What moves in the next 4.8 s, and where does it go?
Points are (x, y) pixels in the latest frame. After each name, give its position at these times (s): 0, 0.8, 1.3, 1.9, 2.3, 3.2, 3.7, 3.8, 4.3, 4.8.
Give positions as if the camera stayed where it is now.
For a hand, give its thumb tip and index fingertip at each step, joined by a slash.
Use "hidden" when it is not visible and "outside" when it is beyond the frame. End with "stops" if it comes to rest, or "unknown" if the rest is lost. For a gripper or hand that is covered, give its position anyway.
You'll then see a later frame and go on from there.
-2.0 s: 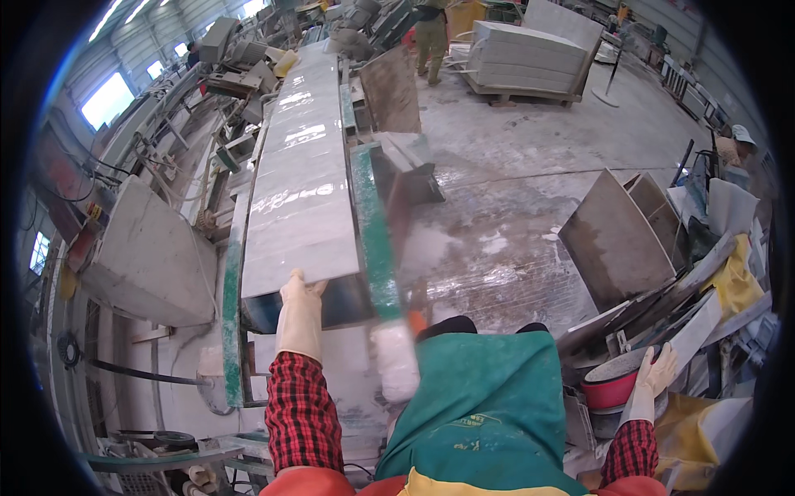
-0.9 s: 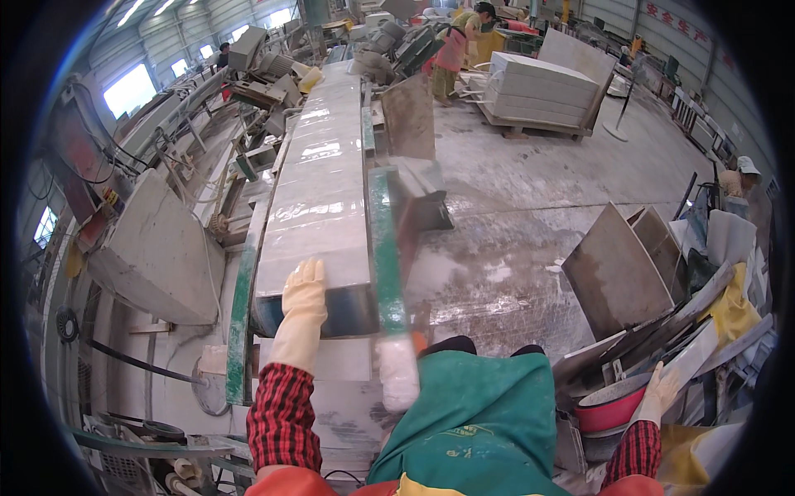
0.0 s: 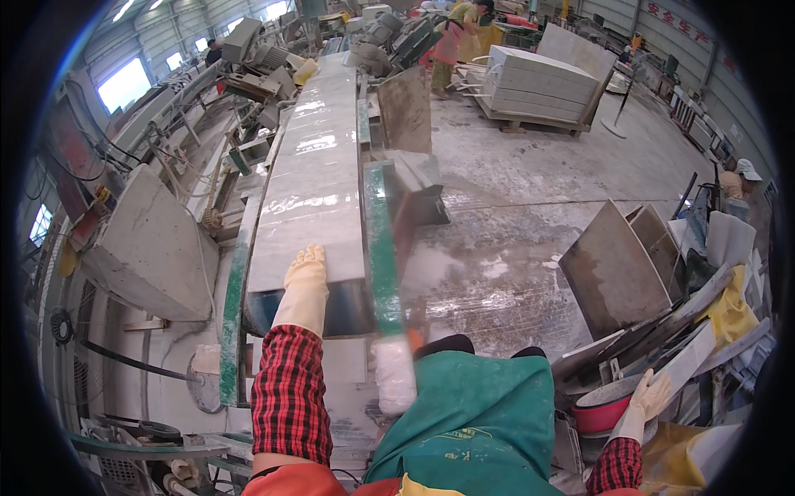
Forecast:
white marble strip: (307, 268) (307, 264) (307, 261) (304, 261) (319, 247) stops
white marble strip: (682, 363) (682, 363) (684, 364) (695, 350) (633, 287) (303, 295) (305, 288) (305, 286) (307, 282) (300, 284)
left hand: (318, 290)/(318, 246) (319, 286)/(319, 242) (321, 285)/(321, 241) (319, 270)/(319, 239) (470, 280)/(468, 274) (276, 303)/(288, 300) (277, 293)/(290, 298) (279, 291)/(291, 297) (285, 285)/(295, 293) (283, 285)/(297, 294)
right hand: (652, 373)/(668, 373) (647, 378)/(664, 378) (647, 380)/(669, 378) (687, 375)/(686, 374) (628, 323)/(634, 296) (635, 337)/(645, 320) (656, 380)/(669, 373) (656, 382)/(669, 375) (652, 387)/(666, 380) (649, 387)/(663, 381)

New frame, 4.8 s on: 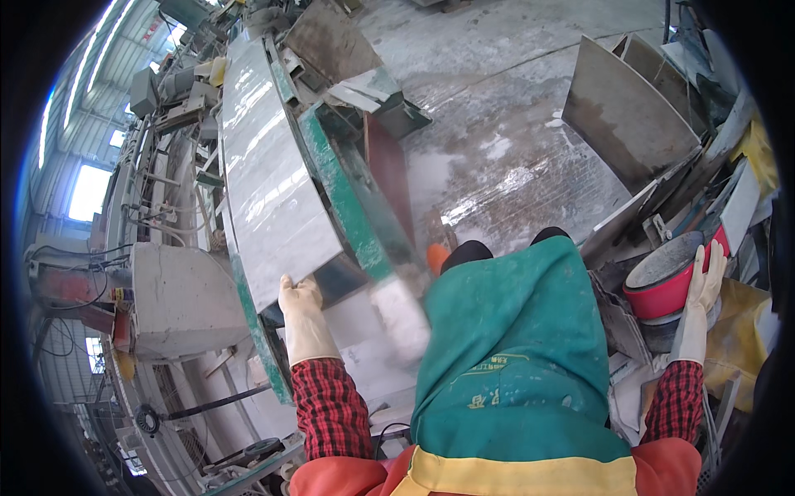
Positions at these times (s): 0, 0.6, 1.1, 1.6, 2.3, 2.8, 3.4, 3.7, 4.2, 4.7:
white marble strip: (296, 263) (294, 256) (292, 256) (292, 251) (289, 248) stops
left hand: (286, 270)/(301, 270) (282, 270)/(293, 271) (301, 281)/(288, 279) (320, 250)/(306, 210) (321, 252)/(306, 205) (299, 273)/(286, 229) (298, 263)/(285, 223) unknown
right hand: (704, 252)/(717, 241) (698, 257)/(713, 247) (713, 228)/(729, 219) (706, 221)/(723, 211) (701, 229)/(718, 217) (696, 231)/(713, 216) (711, 228)/(724, 225) (709, 231)/(722, 228) (707, 236)/(719, 232) (703, 239)/(718, 233)

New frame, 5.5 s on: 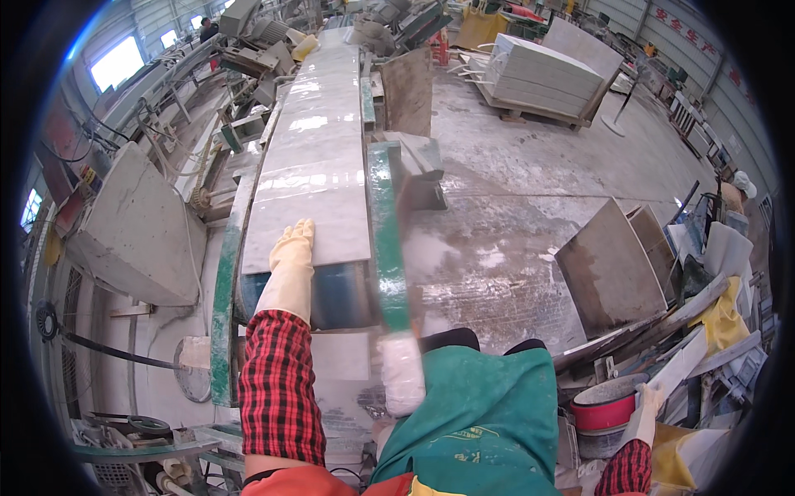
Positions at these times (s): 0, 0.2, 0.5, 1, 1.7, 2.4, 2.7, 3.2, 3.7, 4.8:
white marble strip: (677, 368) (687, 354) (679, 335) (422, 255) (301, 281) (303, 274) (304, 271) (309, 272) (312, 268) (304, 263)
left hand: (304, 261)/(311, 221) (298, 256)/(302, 221) (325, 264)/(308, 235) (413, 258)/(421, 247) (287, 284)/(294, 281) (290, 277)/(294, 273) (292, 276)/(294, 269) (299, 275)/(303, 279) (286, 295)/(282, 256) (293, 287)/(294, 240)
right hand: (647, 388)/(666, 382) (680, 374)/(676, 376) (677, 332)/(677, 328) (467, 307)/(450, 275) (640, 349)/(651, 338) (652, 378)/(663, 375) (651, 380)/(661, 377) (651, 378)/(662, 376) (660, 365)/(674, 366) (660, 366)/(672, 368)

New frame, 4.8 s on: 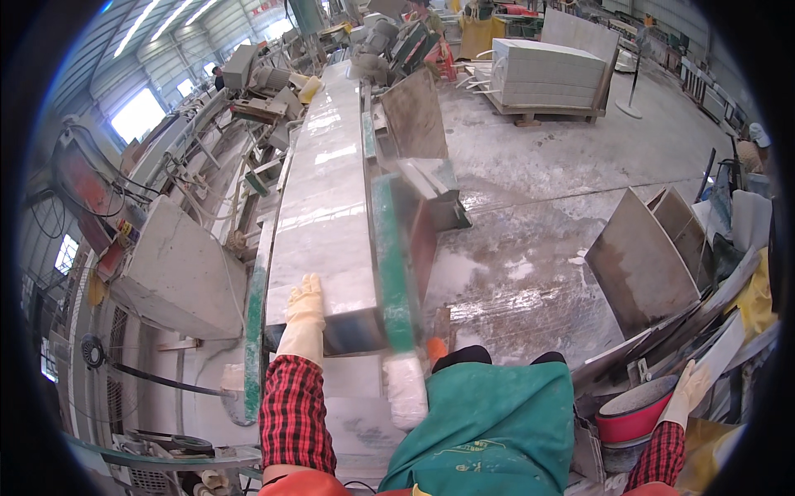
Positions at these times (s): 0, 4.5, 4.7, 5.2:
white marble strip: (715, 358) hidden (551, 239) (286, 323)
left hand: (314, 318)/(312, 276) (381, 276)/(378, 268) (419, 281)/(427, 272) (315, 313)/(313, 303)
right hand: (693, 363)/(706, 364) (686, 299)/(686, 291) (577, 284)/(572, 240) (372, 335)/(342, 304)

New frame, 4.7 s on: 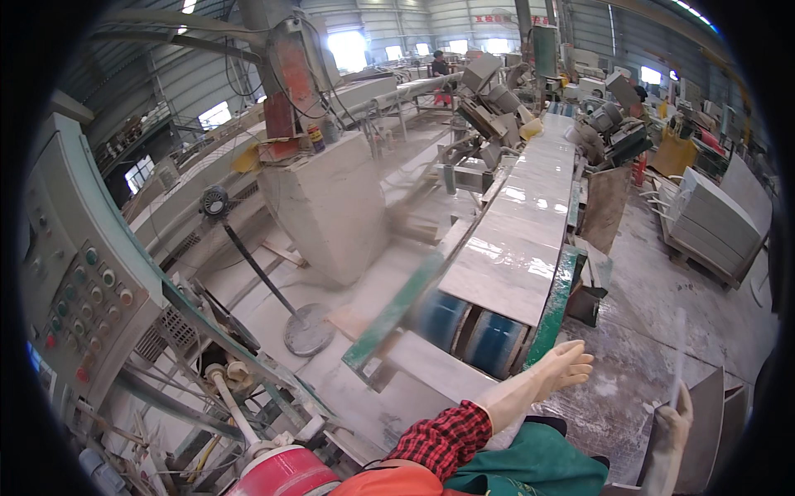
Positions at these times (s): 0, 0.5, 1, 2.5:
white marble strip: (678, 366) (484, 316) (474, 328) (478, 316)
left hand: (581, 345)/(581, 343) (488, 320)/(488, 311) (476, 329)/(471, 321) (477, 315)/(479, 325)
right hand: (664, 412)/(678, 380) (531, 364)/(529, 328) (679, 487)/(694, 479) unknown

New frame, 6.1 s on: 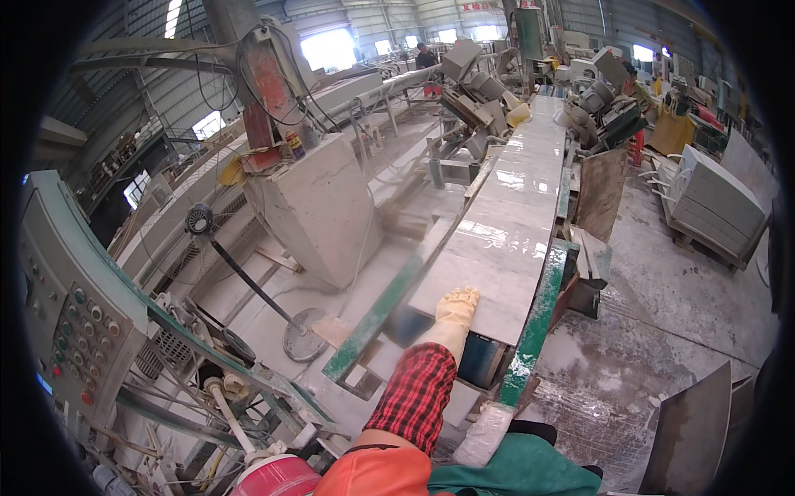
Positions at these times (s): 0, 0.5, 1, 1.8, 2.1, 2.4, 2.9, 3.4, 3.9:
white marble strip: hidden hidden hidden hidden (643, 377) (470, 341) (452, 336) (458, 329) (461, 328)
left hand: (470, 303)/(475, 291) (464, 311)/(474, 289) (472, 305)/(478, 289) (510, 340)/(503, 317) (565, 366)/(566, 353) (477, 344)/(482, 334) (441, 338)/(436, 330) (445, 331)/(440, 323) (448, 329)/(447, 324)

